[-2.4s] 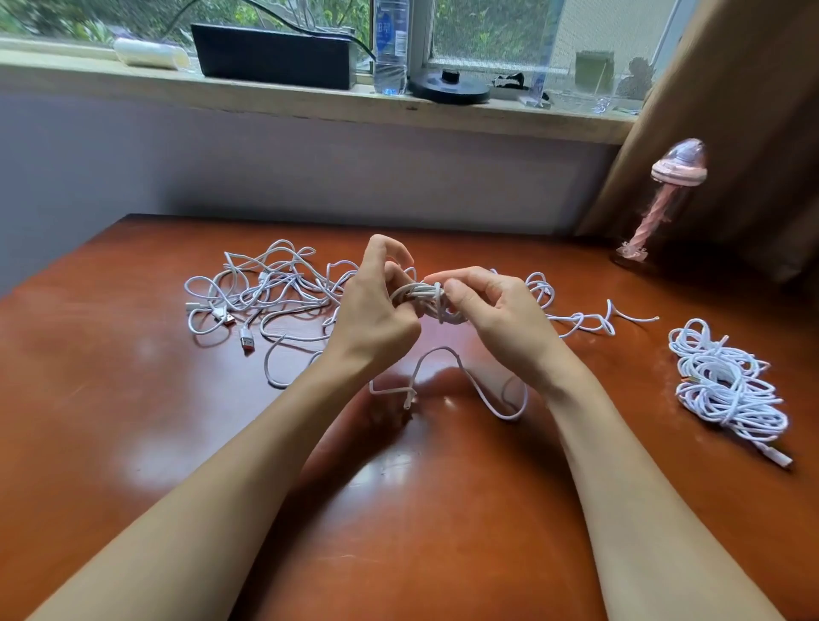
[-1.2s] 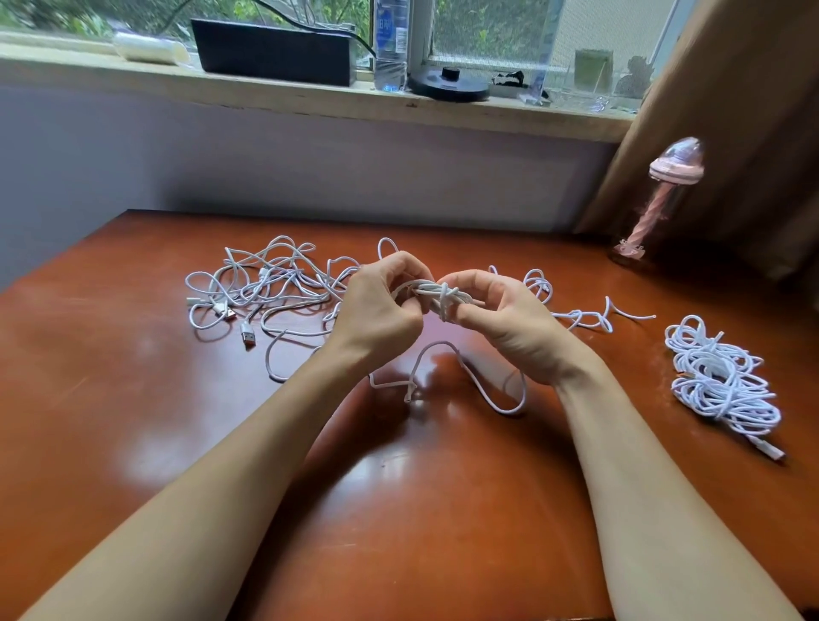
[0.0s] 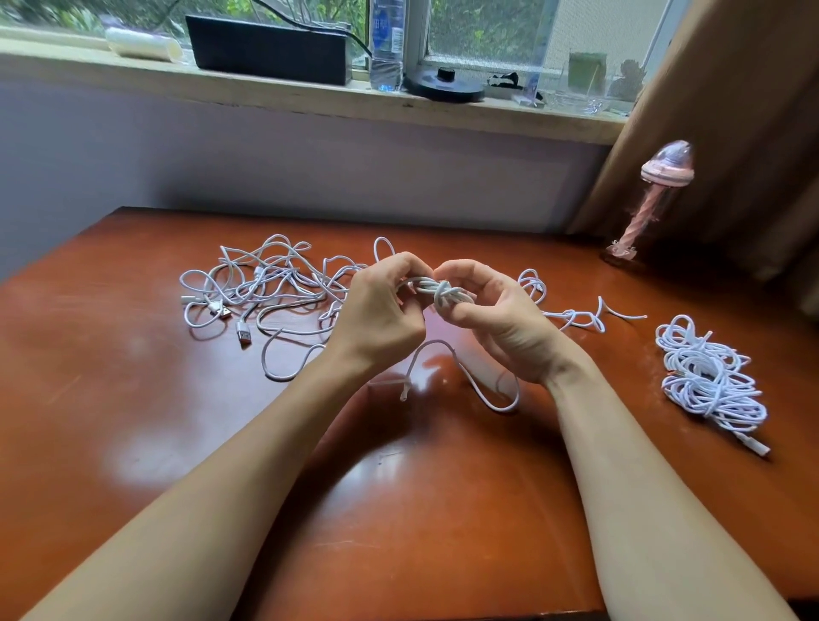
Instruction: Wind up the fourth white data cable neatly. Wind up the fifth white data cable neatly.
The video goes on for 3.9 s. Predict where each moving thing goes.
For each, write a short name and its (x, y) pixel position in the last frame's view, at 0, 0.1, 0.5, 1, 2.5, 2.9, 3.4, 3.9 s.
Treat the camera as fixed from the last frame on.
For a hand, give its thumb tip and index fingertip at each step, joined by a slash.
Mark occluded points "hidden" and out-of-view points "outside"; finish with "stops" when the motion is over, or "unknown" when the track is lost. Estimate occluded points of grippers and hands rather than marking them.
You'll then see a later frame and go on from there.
small coiled white USB cable: (440, 292) (436, 286) (425, 283) (438, 281) (680, 367) (665, 378) (676, 386) (676, 386)
left hand: (406, 296)/(431, 284) (402, 292)/(425, 280) (404, 286)/(413, 274) (426, 301)/(426, 264) (658, 374)/(645, 357) (632, 378)/(640, 364) (611, 372)/(628, 354) (484, 371)/(496, 340)
right hand: (438, 315)/(432, 279) (435, 307)/(437, 271) (432, 294)/(430, 273) (441, 302)/(443, 258) (695, 370)/(694, 364) (675, 374)/(666, 365) (661, 357)/(649, 344) (552, 378)/(514, 351)

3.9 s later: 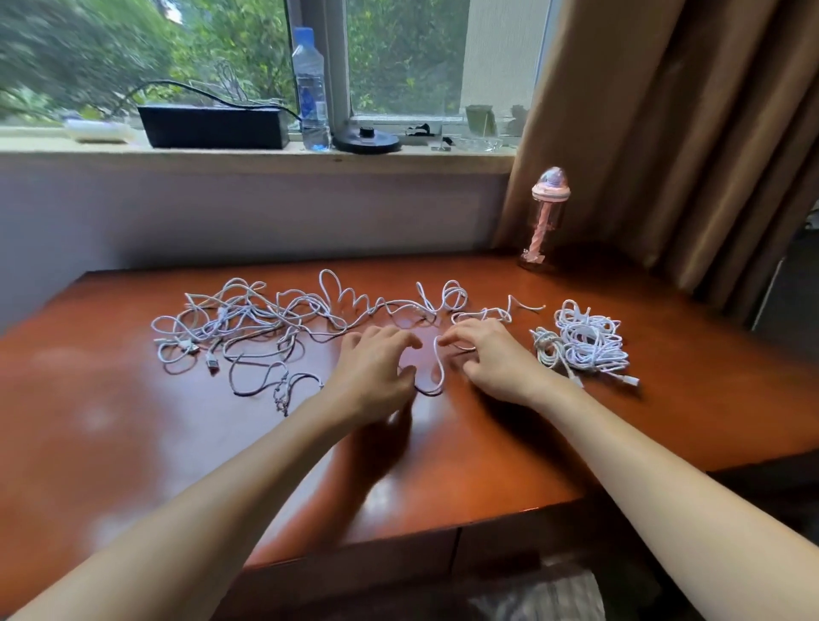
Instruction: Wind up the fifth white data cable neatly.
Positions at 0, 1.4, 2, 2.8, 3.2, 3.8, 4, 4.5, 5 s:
long kinked white data cable: (436, 382) (379, 328) (373, 334) (381, 339) (384, 320) (374, 321) (374, 314) (376, 315) (378, 319)
left hand: (412, 362)/(420, 337) (348, 350)/(336, 358) (356, 338)/(367, 351) (375, 322)/(375, 331) (366, 320)/(362, 330) (377, 329)/(357, 333) (361, 329)/(343, 334) (350, 326)/(340, 332) (350, 324)/(343, 333)
right hand: (469, 361)/(439, 345) (423, 320)/(424, 327) (392, 326)/(380, 319) (387, 366)/(381, 377) (407, 341)/(400, 354) (393, 332)/(398, 349) (405, 308)/(406, 336) (415, 297)/(411, 329) (409, 311)/(396, 301)

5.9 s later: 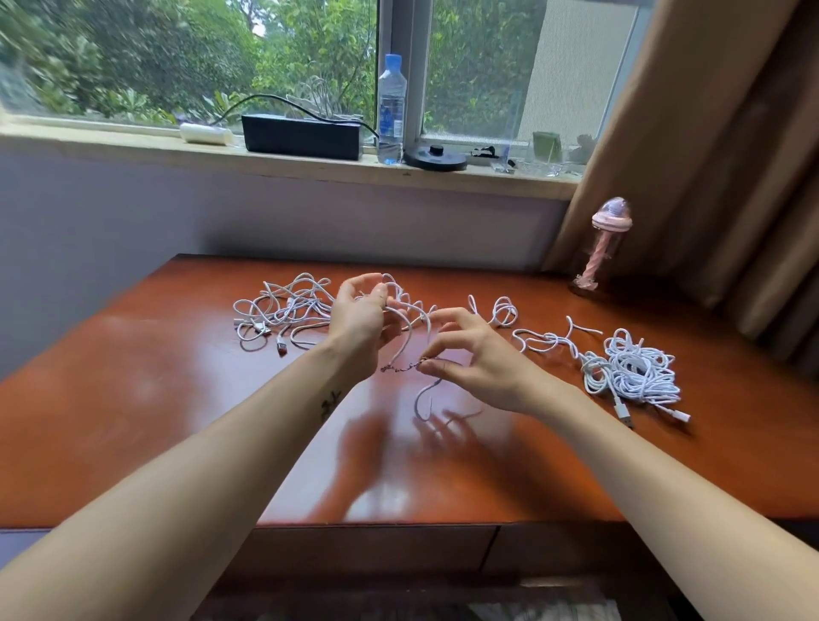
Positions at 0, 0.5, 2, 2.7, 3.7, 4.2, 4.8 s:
long kinked white data cable: (418, 325) (437, 260) (415, 317) (406, 322) (414, 337) (406, 319) (402, 318)
left hand: (381, 286)/(384, 279) (350, 240)/(348, 231) (387, 283)/(412, 294) (379, 278)/(413, 289) (407, 339)/(420, 346) (410, 327)/(421, 324) (379, 288)/(407, 284)
right hand: (422, 369)/(420, 365) (477, 292)/(480, 297) (417, 283)/(422, 291) (400, 292)/(404, 296) (432, 326)/(397, 303) (405, 310)/(395, 308) (419, 302)/(406, 297)

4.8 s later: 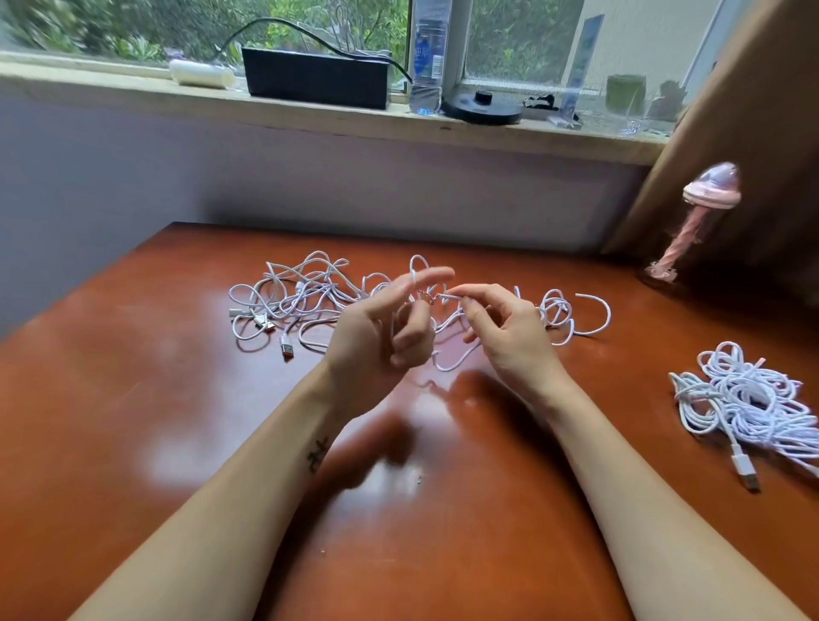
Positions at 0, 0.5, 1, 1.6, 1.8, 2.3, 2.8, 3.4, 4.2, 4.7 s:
long kinked white data cable: (444, 323) (401, 337) (412, 326) (416, 333) (421, 329) (445, 320) (401, 309) (405, 322) (414, 308) (432, 325)
left hand: (417, 284)/(456, 279) (349, 251)/(386, 267) (413, 328)/(365, 229) (408, 339)/(416, 258) (418, 335)/(426, 314) (440, 328)/(435, 367) (398, 268)/(453, 273) (389, 261)/(412, 243) (418, 315)/(403, 327) (435, 327)/(387, 358)
right hand: (465, 300)/(449, 292) (415, 347)/(404, 342) (413, 353)/(411, 365) (430, 338)/(429, 336) (434, 330)/(433, 322) (452, 312)/(460, 317) (452, 311)/(448, 330) (420, 359)/(414, 362) (461, 337)/(452, 339) (493, 286)/(481, 275)

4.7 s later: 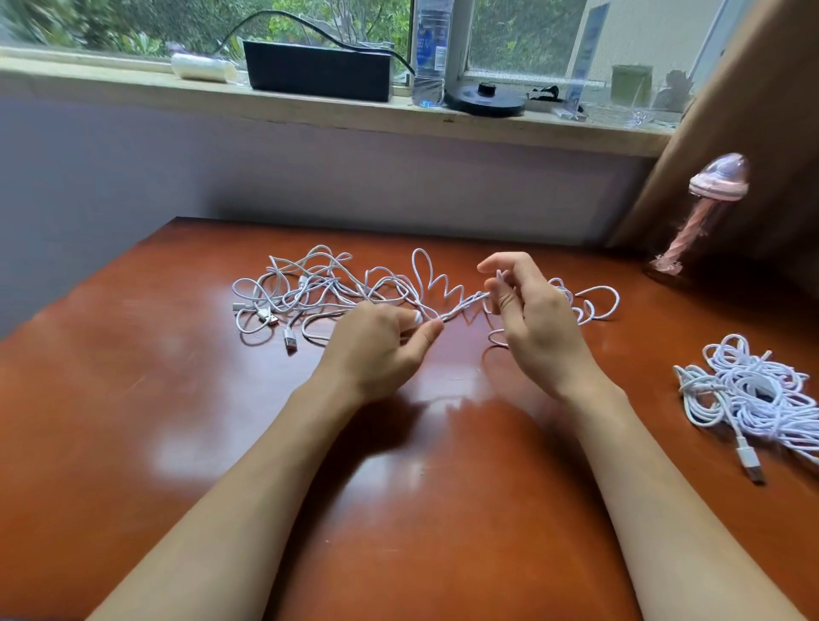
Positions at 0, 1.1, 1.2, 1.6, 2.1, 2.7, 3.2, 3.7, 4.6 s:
long kinked white data cable: (435, 318) (416, 295) (416, 295) (390, 285) (410, 287) (429, 322) (407, 313) (393, 302) (419, 318)
left hand: (438, 320)/(390, 350) (442, 337)/(444, 278) (443, 339)/(441, 276) (400, 313)/(378, 243) (404, 325)/(423, 263) (426, 338)/(423, 360) (429, 288)/(466, 285) (386, 263)/(408, 262) (437, 346)/(422, 350)
right hand: (496, 278)/(484, 267) (454, 323)/(446, 312) (457, 325)/(443, 313) (436, 340)/(425, 340) (432, 347)/(422, 347) (455, 311)/(461, 307) (454, 324)/(432, 306) (422, 357)/(405, 345) (452, 332)/(442, 327)

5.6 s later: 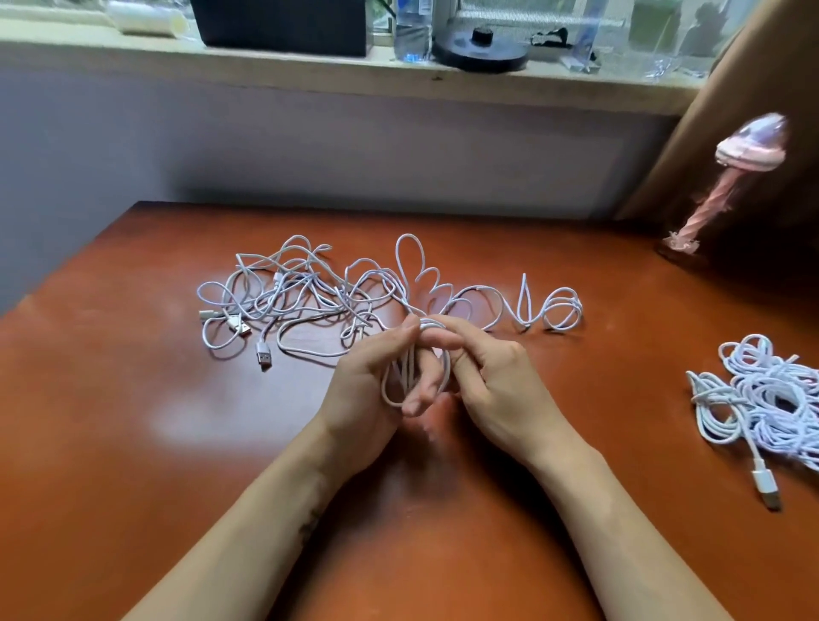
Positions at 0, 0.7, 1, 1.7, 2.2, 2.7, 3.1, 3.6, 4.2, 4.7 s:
long kinked white data cable: (416, 365) (393, 339) (389, 318) (388, 418) (417, 417) (395, 454) (372, 419) (364, 412) (350, 400) (340, 403)
left hand: (415, 320)/(461, 348) (401, 318)/(425, 293) (403, 343)/(405, 289) (389, 461)/(388, 465) (413, 446)/(416, 460) (406, 445)/(377, 494) (370, 380)/(374, 442) (362, 375)/(372, 430) (337, 352)/(367, 391) (314, 338)/(356, 363)
right hand: (447, 339)/(420, 313) (421, 377)/(410, 382) (423, 392)/(406, 393) (406, 436)/(416, 420) (447, 398)/(471, 357) (431, 435)/(444, 401) (425, 425)/(442, 435) (449, 388)/(443, 372) (465, 380)/(445, 378) (471, 410)/(452, 433)

